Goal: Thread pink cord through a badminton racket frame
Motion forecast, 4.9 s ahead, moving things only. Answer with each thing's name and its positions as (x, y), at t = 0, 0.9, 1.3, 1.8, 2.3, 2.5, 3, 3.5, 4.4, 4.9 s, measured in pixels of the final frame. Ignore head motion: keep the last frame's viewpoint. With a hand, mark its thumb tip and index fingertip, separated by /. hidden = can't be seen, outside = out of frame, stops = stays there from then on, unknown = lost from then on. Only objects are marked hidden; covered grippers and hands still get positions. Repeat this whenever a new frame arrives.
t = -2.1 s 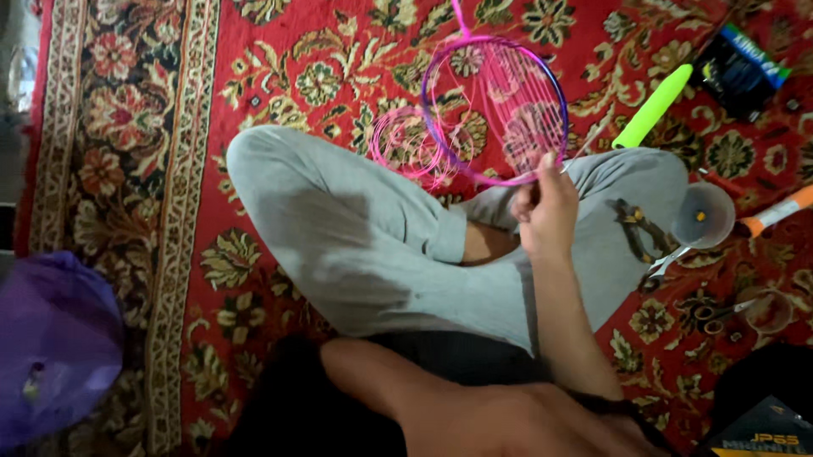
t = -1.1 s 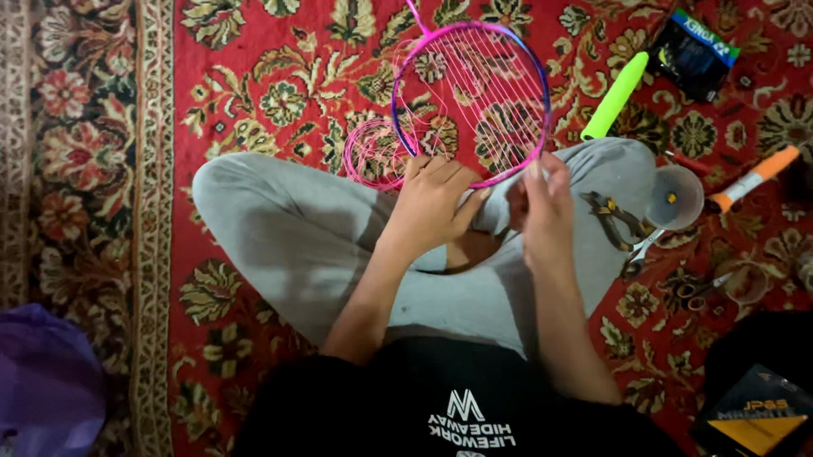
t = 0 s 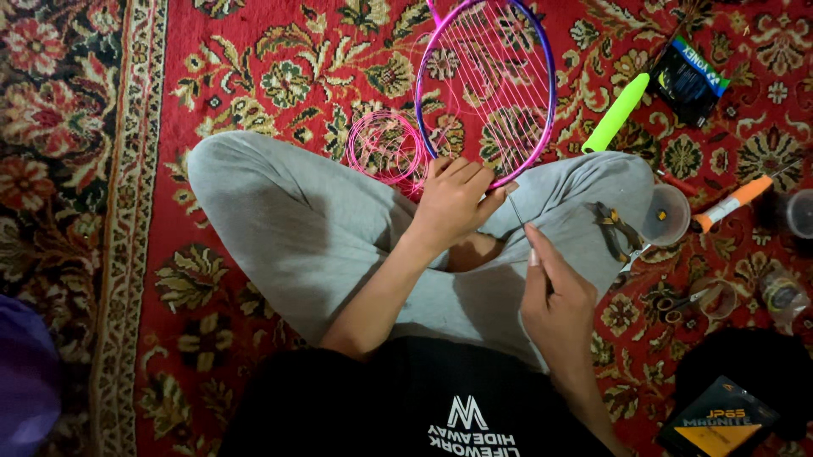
pink and purple badminton racket: (484, 89) (467, 91) (463, 88) (464, 91) (475, 92) (475, 99) (476, 103) (481, 99) (448, 74) (463, 81)
thin metal awl: (525, 228) (501, 204) (495, 199) (490, 201) (506, 210) (511, 227) (501, 232) (500, 232) (470, 187) (453, 161)
round clear plastic lid: (663, 215) (663, 215) (663, 215) (663, 215) (663, 215) (663, 215) (663, 215) (663, 215) (663, 215) (645, 232)
left hand: (507, 186)/(487, 188) (504, 186)/(479, 201) (500, 182)/(472, 197) (491, 188)/(470, 197) (493, 188)/(483, 181) (495, 189)/(482, 181) (495, 195)/(480, 188) (498, 194)/(484, 188) (450, 171)/(448, 177) (461, 175)/(449, 184)
right hand: (535, 253)/(523, 221) (507, 234)/(505, 202) (495, 233)/(493, 201) (497, 235)/(490, 203) (505, 228)/(505, 216) (510, 241)/(518, 240) (518, 240)/(500, 249) (524, 251)/(506, 253) (691, 204)/(697, 199) (671, 263)/(668, 256)

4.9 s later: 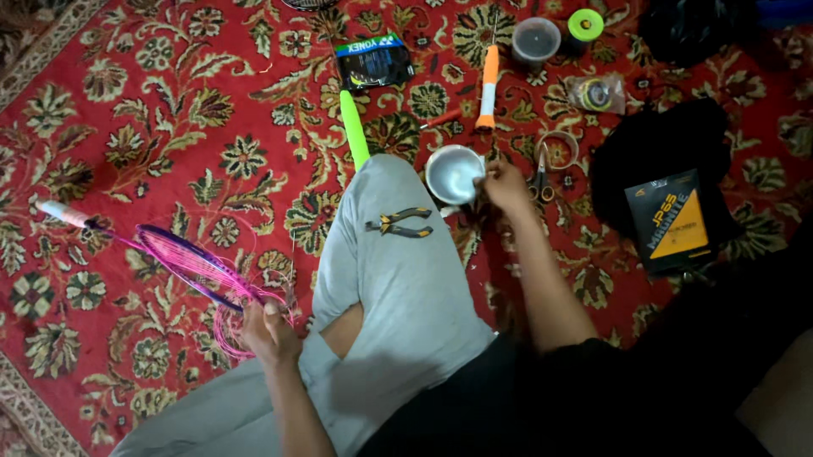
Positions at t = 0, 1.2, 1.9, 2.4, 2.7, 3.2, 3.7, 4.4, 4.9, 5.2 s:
pink and purple badminton racket: (197, 267) (191, 273) (190, 271) (191, 270) (192, 269) (177, 280) (156, 304) (155, 307) (163, 305) (169, 302)
round clear plastic lid: (455, 174) hidden (479, 209) (445, 194) (441, 199) (434, 208) stops
left hand: (269, 311)/(280, 315) (268, 304)/(280, 318) (265, 312)/(278, 296) (266, 309)/(279, 311) (278, 306)/(272, 306) (267, 314)/(249, 311) (245, 334)/(228, 327) (243, 338)/(224, 329) (251, 334)/(236, 331) (255, 334)/(244, 335)
right hand: (485, 179)/(480, 175) (440, 157)/(457, 171) (456, 162)/(461, 160) (434, 140)/(448, 143) (427, 144)/(430, 141) (274, 310)/(271, 298) (271, 319)/(273, 284) (262, 325)/(265, 290) (279, 321)/(275, 309) (277, 322)/(274, 313)

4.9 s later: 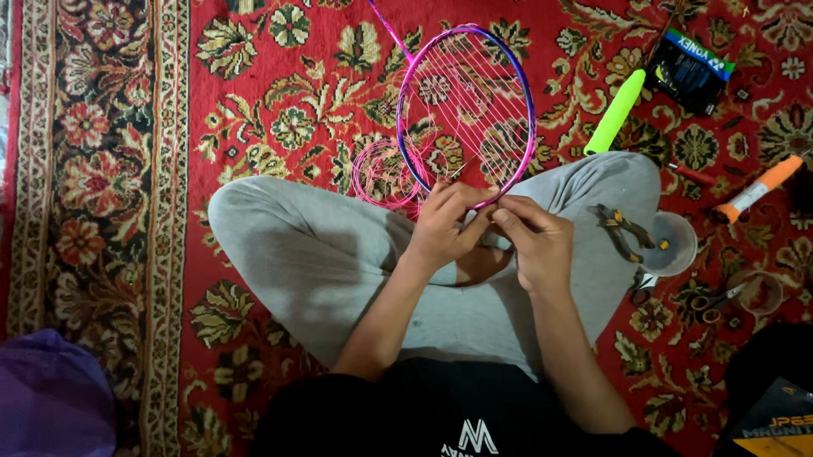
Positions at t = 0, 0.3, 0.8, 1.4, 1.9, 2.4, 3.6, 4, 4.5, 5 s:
pink and purple badminton racket: (465, 114) (465, 116) (468, 119) (471, 123) (471, 126) (464, 143) (474, 155) (483, 154) (488, 155) (494, 157)
left hand: (495, 205)/(498, 192) (492, 208)/(492, 201) (491, 214)/(495, 209) (503, 228)/(499, 213) (503, 224)/(499, 215) (489, 240)/(488, 222) (485, 242)/(472, 240) (484, 240)/(475, 238) (489, 241)/(490, 233) (496, 241)/(495, 234)
right hand: (495, 212)/(502, 200) (494, 212)/(499, 203) (493, 213)/(498, 207) (495, 214)/(500, 210) (497, 213)/(500, 211) (499, 223)/(512, 193) (493, 234)/(507, 224) (497, 232)/(509, 222) (507, 231)/(518, 219) (511, 235)/(519, 222)

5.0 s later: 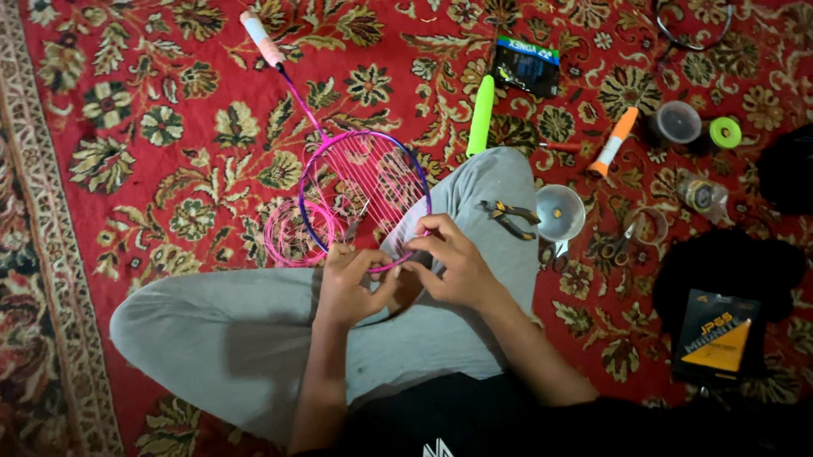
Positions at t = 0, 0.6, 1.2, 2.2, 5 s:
pink and purple badminton racket: (365, 199) (368, 199) (356, 203) (353, 204) (324, 159)
left hand: (396, 271)/(392, 266) (396, 273)/(394, 266) (391, 277)/(384, 268) (387, 278)/(382, 268) (261, 241)/(279, 247)
right hand: (404, 262)/(406, 248) (406, 264)/(410, 251) (400, 266)/(401, 252) (397, 267)/(401, 255) (651, 250)/(626, 246)

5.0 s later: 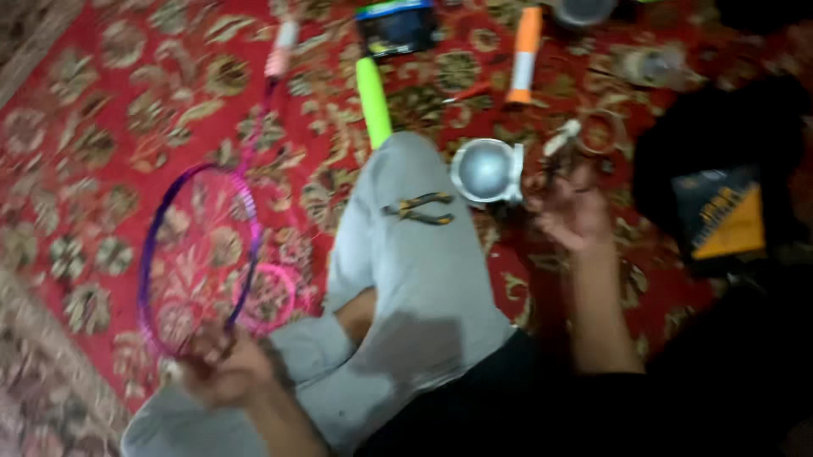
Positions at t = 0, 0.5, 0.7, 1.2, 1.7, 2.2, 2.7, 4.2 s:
pink and purple badminton racket: (201, 260) (193, 278) (196, 267) (190, 277) (201, 279) (207, 278) (168, 300) (137, 196)
black-handled scissors: (549, 171) (406, 216) (318, 340) (235, 376) (217, 386) (226, 384) (501, 198) hidden
left hand: (176, 370)/(199, 363) (187, 387)/(188, 368) (187, 369)/(185, 359) (183, 379)/(185, 364) (199, 373)/(203, 362) (196, 368)/(206, 359) (156, 408)/(179, 402) (110, 351)/(103, 312)
right hand: (565, 175)/(540, 182) (444, 225)/(412, 243) (330, 348)/(341, 345) (267, 368)/(283, 375) (239, 379)/(259, 378) (264, 383)/(271, 381) (496, 204)/(506, 202) (268, 247)/(281, 249)

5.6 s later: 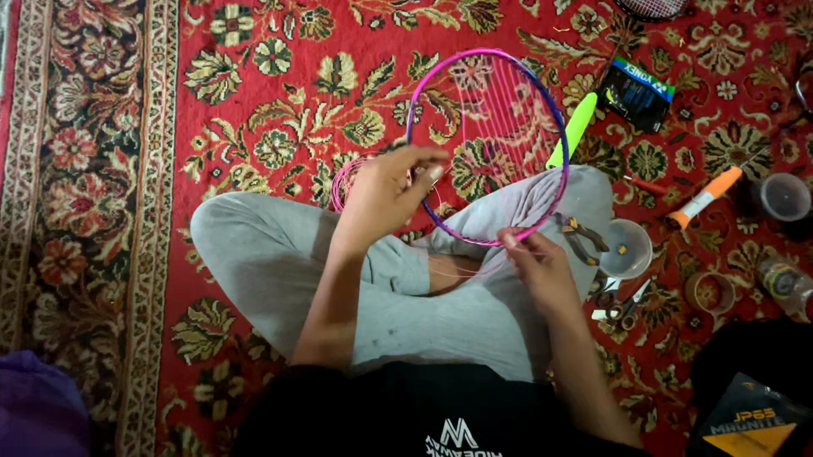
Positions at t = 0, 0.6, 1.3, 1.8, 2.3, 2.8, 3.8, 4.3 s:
pink and purple badminton racket: (486, 147) (504, 155) (503, 169) (500, 176) (503, 186) (501, 186) (512, 181) (511, 183)
coiled pink cord: (356, 185) (388, 203) (352, 190) (355, 188) (355, 186) (354, 187) (364, 194) (355, 192)
left hand: (437, 175)/(447, 157) (403, 151)/(393, 177) (429, 110)/(422, 83) (447, 123)/(441, 98) (459, 129)/(461, 131) (456, 121)/(461, 125) (398, 83)/(406, 68) (438, 99)/(438, 90)
right hand: (506, 237)/(503, 232) (497, 256)/(509, 270) (505, 268)/(511, 272) (502, 275)/(507, 277) (509, 283)/(505, 279) (508, 285)/(501, 284) (512, 279)/(509, 281) (513, 283)/(509, 281)

